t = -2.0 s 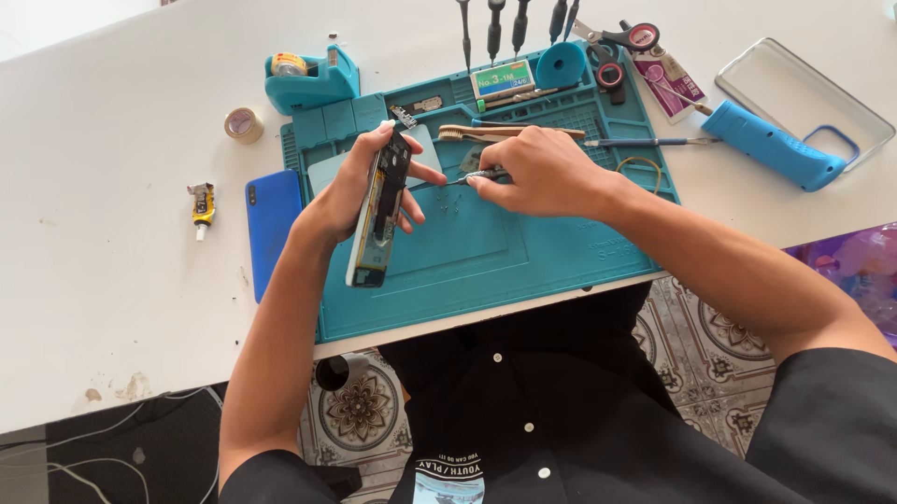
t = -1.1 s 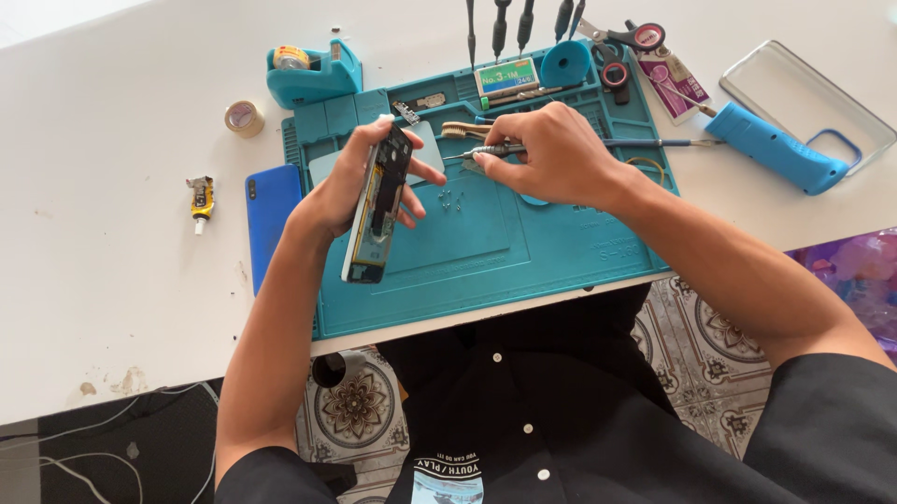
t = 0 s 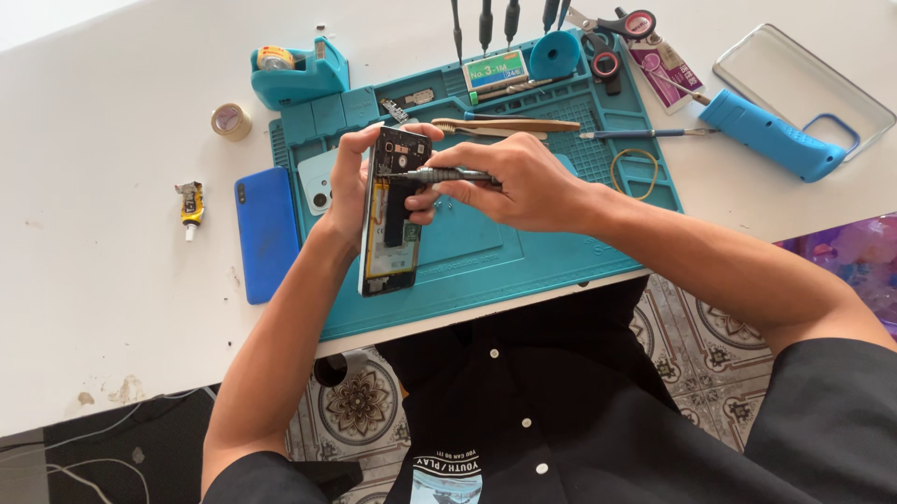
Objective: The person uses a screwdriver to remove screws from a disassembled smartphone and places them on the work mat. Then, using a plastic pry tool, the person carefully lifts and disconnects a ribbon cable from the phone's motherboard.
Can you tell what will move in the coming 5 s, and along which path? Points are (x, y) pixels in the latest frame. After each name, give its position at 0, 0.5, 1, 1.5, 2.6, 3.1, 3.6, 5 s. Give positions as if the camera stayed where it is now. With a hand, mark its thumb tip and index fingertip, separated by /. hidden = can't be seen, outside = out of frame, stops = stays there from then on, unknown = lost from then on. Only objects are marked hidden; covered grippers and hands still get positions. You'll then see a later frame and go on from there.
opened smartphone with exposed internals: (395, 211) (398, 213) (398, 208) (396, 207) (397, 205) (395, 205) (374, 207) (365, 208)
gray metal precision screwdriver: (446, 175) (451, 177) (454, 171) (456, 165) (456, 166) (468, 153) (488, 163) (495, 155)
left hand: (372, 126)/(437, 138) (377, 124)/(421, 133) (377, 120)/(411, 141) (382, 121)/(414, 146) (383, 120)/(415, 149) (379, 114)/(420, 140) (376, 123)/(414, 132) (360, 118)/(400, 119)
right hand: (444, 190)/(429, 166) (450, 195)/(444, 172) (446, 204)/(451, 147) (452, 198)/(456, 127) (453, 185)/(455, 140) (460, 167)/(462, 149) (475, 176)/(485, 164) (480, 172)/(488, 155)

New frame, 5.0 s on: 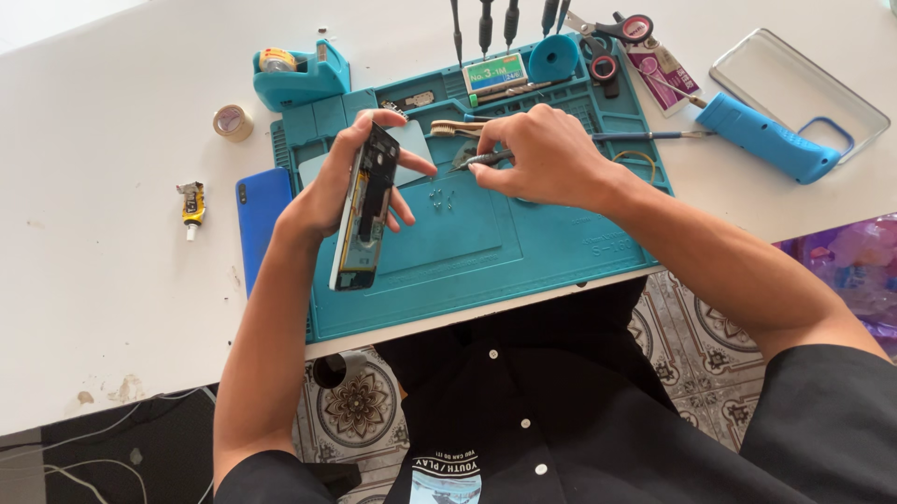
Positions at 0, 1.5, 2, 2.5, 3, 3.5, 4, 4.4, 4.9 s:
gray metal precision screwdriver: (495, 157) (481, 155) (476, 158) (470, 167) stops
left hand: (361, 119)/(401, 121) (360, 127)/(424, 135) (358, 131)/(425, 141) (360, 130)/(429, 149) (368, 130)/(429, 152) (370, 129)/(431, 158) (372, 129)/(431, 153) stops
right hand: (480, 173)/(488, 157) (458, 166)/(463, 150) (456, 172)/(459, 151) (448, 176)/(459, 163) (447, 202)/(449, 158) (445, 179)/(463, 165) (453, 193)/(456, 163) (456, 197)/(466, 155) (457, 192)/(464, 140)

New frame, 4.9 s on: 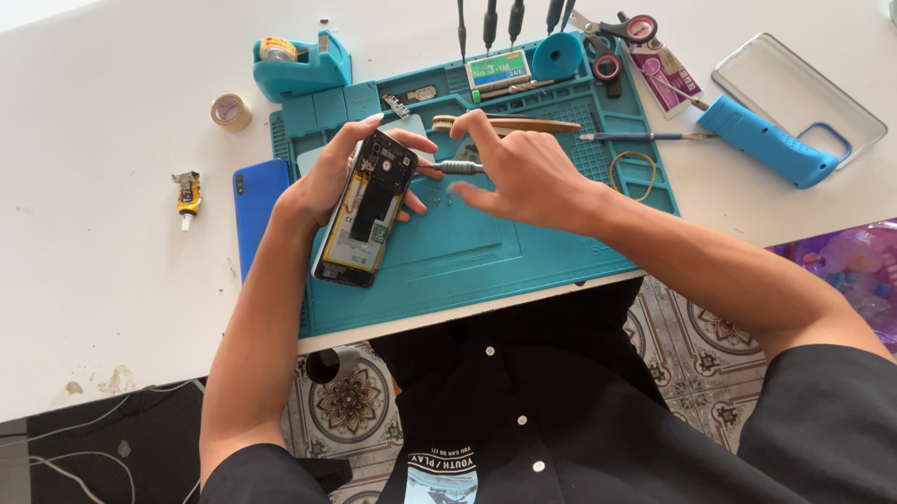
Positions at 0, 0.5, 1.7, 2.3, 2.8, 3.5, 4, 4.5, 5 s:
gray metal precision screwdriver: (471, 168) (472, 166) (474, 162) (476, 158) (478, 159) (486, 159) (493, 154) (486, 163) (485, 167)
right hand: (456, 189)/(464, 136) (460, 192)/(461, 133) (456, 173)/(462, 151) (454, 169)/(460, 148) (457, 170)/(462, 152) (468, 170)/(475, 156) (475, 164)/(484, 155) (463, 172)/(471, 162) (463, 182)/(471, 167)

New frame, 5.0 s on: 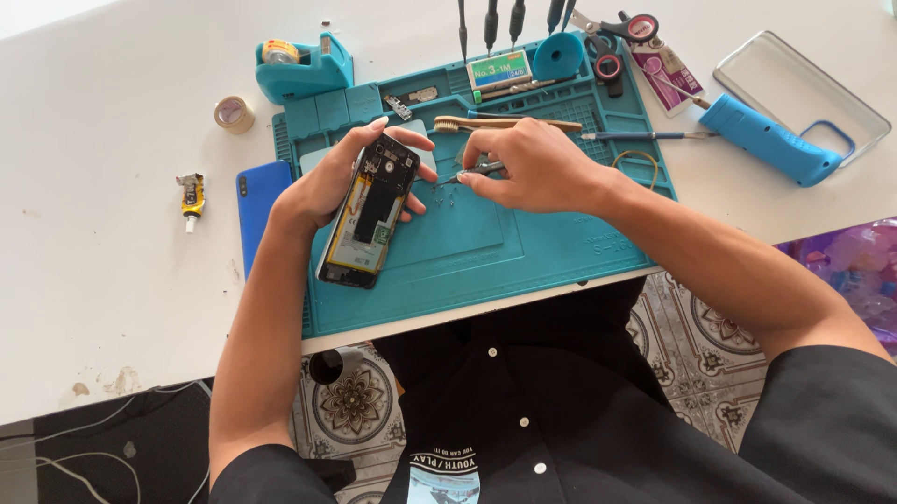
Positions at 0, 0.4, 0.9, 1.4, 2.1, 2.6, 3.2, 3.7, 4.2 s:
gray metal precision screwdriver: (486, 168) (486, 168) (493, 168) (492, 171) (502, 164) (503, 154) (496, 168) stops
left hand: (378, 123)/(428, 147) (379, 126)/(427, 148) (383, 131)/(430, 150) (388, 134)/(435, 154) (390, 141)/(441, 155) (399, 143)/(446, 158) (392, 137)/(442, 146) (393, 139)/(441, 153) (399, 141)/(444, 160)
right hand: (465, 183)/(473, 168) (469, 182)/(475, 167) (468, 174)/(485, 176) (468, 183)/(485, 179) (478, 174)/(494, 173) (485, 159)/(503, 157) (470, 187)/(480, 175) (472, 199)/(467, 180) (478, 192)/(470, 172)

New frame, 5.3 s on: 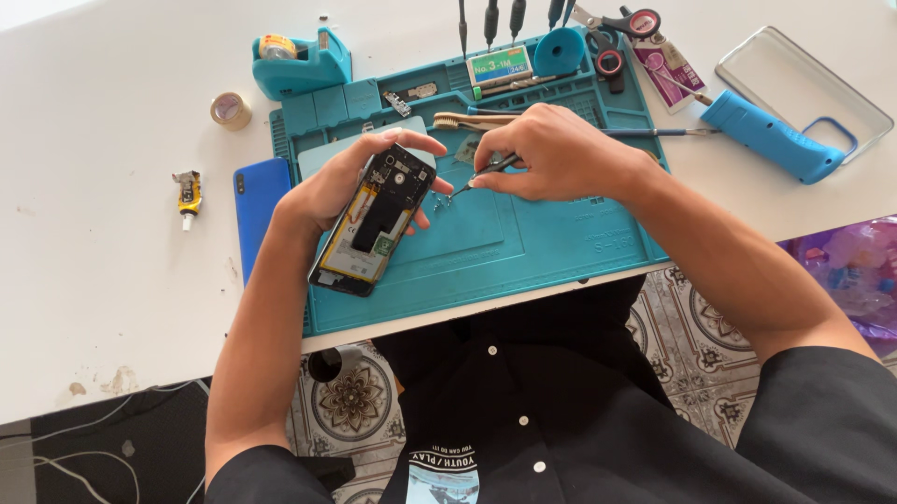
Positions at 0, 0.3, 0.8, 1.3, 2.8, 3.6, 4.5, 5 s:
gray metal precision screwdriver: (498, 165) (500, 163) (500, 162) (495, 160) (500, 162) (497, 156) (500, 159) (507, 146)
right hand: (481, 190)/(487, 172) (480, 185)/(486, 168) (479, 185)/(481, 173) (482, 186)/(475, 168) (481, 186)/(489, 172) (479, 180)/(477, 164) (482, 182)/(480, 168) (485, 167)/(487, 151)

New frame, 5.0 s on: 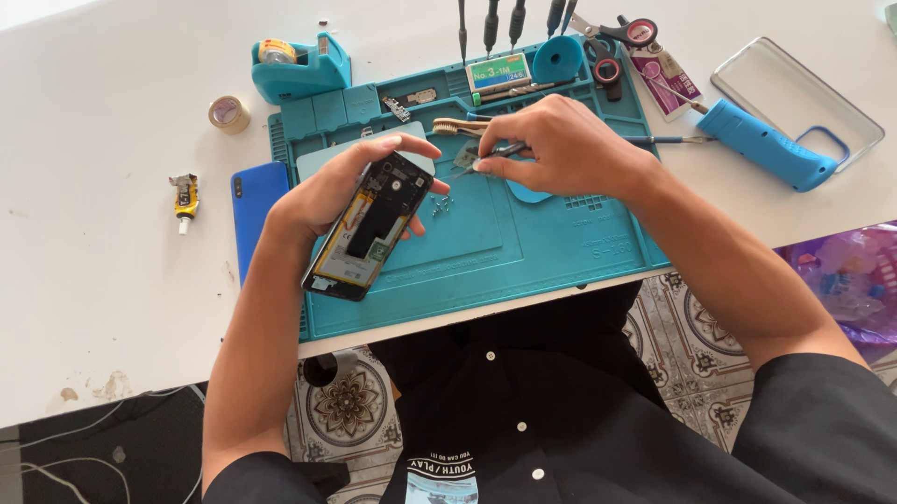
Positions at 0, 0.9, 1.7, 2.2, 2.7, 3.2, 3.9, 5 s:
gray metal precision screwdriver: (505, 151) (494, 166) (497, 165) (499, 165) (497, 168) (506, 160) (488, 156) (475, 172)
right hand: (482, 172)/(485, 156) (474, 187)/(476, 172) (477, 185)/(480, 171) (478, 185)/(483, 171) (478, 188)/(485, 173) (484, 177)/(492, 163) (466, 172)/(469, 154) (450, 200)/(459, 132)

